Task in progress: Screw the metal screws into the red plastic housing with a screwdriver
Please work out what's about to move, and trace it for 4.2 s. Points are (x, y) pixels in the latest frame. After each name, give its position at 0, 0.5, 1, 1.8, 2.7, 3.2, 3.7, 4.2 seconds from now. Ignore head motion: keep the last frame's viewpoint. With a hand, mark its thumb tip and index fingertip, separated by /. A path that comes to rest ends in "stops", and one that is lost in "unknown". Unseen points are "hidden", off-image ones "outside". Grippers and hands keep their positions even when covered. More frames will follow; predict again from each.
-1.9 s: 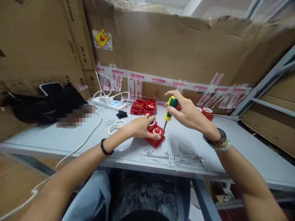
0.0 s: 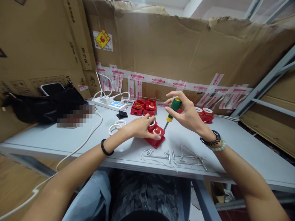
right hand: (167, 109)/(167, 97) (172, 113)/(169, 102) (167, 106)/(167, 98) (169, 99)/(178, 106) (168, 102)/(167, 99) (169, 101)/(175, 105) (168, 107)/(168, 104) (170, 100)/(173, 101)

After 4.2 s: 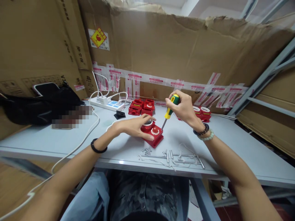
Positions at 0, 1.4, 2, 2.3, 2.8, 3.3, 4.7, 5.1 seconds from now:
green and yellow screwdriver: (171, 109) (168, 129) (184, 113) (185, 113) (184, 113) (184, 113) (181, 115) (180, 115)
small metal screw: hidden (154, 150) (162, 132) stops
right hand: (167, 99)/(170, 101) (166, 121)/(170, 121) (183, 103)/(187, 104) (184, 102)/(188, 103) (183, 103)/(186, 104) (183, 103)/(187, 104) (179, 106)/(182, 107) (178, 107)/(181, 108)

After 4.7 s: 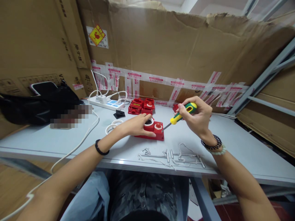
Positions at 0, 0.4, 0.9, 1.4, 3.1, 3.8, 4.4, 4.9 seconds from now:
green and yellow screwdriver: (181, 114) (180, 115) (175, 114) (166, 112) (174, 115) (171, 112) (171, 113) (169, 111)
left hand: (155, 136)/(154, 120) (156, 136)/(154, 120) (156, 136)/(153, 121) (156, 136)/(153, 122) (146, 212)/(158, 204) (156, 137)/(158, 125) stops
right hand: (179, 105)/(182, 106) (178, 107)/(181, 107) (169, 105)/(174, 106) (162, 104)/(163, 101) (171, 112)/(170, 101) (172, 102)/(167, 97) (167, 106)/(168, 99) (170, 105)/(167, 94)

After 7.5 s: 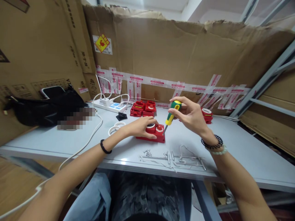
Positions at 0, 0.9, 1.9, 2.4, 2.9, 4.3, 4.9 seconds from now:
green and yellow screwdriver: (171, 114) (174, 115) (176, 110) (178, 108) (208, 124) (221, 125) (214, 116)
red plastic housing with white ring: (151, 132) (152, 132) (158, 129) (157, 132) (153, 133) (153, 130) (153, 130)
white string with metal pin: (181, 152) (181, 152) (181, 152) (181, 152) (181, 152) (184, 146) (187, 133)
left hand: (157, 138)/(158, 128) (157, 138)/(158, 127) (157, 139)/(164, 121) (157, 139)/(162, 121) (160, 130)/(152, 121) (190, 138)/(191, 139) (201, 95)/(202, 94)
right hand: (170, 111)/(171, 103) (169, 108)/(174, 106) (173, 103)/(177, 103) (178, 100)/(181, 99) (206, 111)/(210, 109) (222, 113)/(228, 112) (200, 100)/(200, 98)

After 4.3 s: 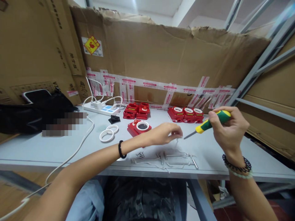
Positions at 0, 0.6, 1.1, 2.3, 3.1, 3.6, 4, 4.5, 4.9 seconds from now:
green and yellow screwdriver: (207, 124) (201, 115) (188, 122) (179, 134) (177, 136) (176, 138) (176, 136) (191, 125) (197, 123)
white string with metal pin: (175, 146) (178, 133) (170, 134) (162, 142) (164, 142) (164, 142) (165, 141) (167, 139) (167, 140)
left hand: (181, 137)/(181, 139) (189, 96)/(190, 95) (176, 108)/(174, 108) (142, 139)/(148, 122) (157, 133)/(157, 132) (157, 133)/(159, 131) (155, 130)/(160, 130) (159, 125)/(161, 127) (160, 128)/(162, 129)
right hand: (208, 113)/(213, 111) (188, 101)/(188, 99) (174, 112)/(175, 111) (162, 130)/(161, 131) (158, 133)/(158, 134) (158, 132)/(158, 134) (158, 133)/(158, 133) (186, 106)/(187, 108) (200, 102)/(202, 103)

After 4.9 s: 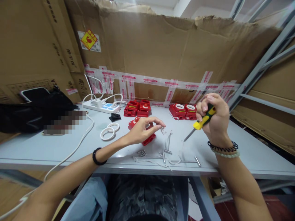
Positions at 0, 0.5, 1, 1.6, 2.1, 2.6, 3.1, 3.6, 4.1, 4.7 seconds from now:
green and yellow screwdriver: (202, 121) (191, 124) (201, 120) (177, 122) (178, 124) (179, 125) (174, 129) (174, 129) (173, 129) (170, 126)
red plastic housing with white ring: (144, 133) (144, 133) (144, 133) (144, 133) (144, 133) (144, 131) (145, 118) (146, 116) (146, 116) (144, 114)
left hand: (162, 126)/(164, 127) (178, 150)/(184, 153) (181, 140)/(185, 143) (158, 111)/(161, 111) (158, 118)/(160, 111) (142, 140)/(151, 122) (147, 128)/(151, 108) (148, 128)/(151, 107) (148, 129)/(152, 107) (147, 125)/(149, 105)
right hand: (206, 98)/(208, 99) (186, 105)/(188, 105) (201, 99)/(202, 101) (160, 113)/(158, 115) (161, 117)/(162, 119) (163, 124)/(166, 123) (159, 131)/(159, 130) (158, 127)/(160, 128) (158, 126)/(160, 127) (157, 128)/(152, 124)

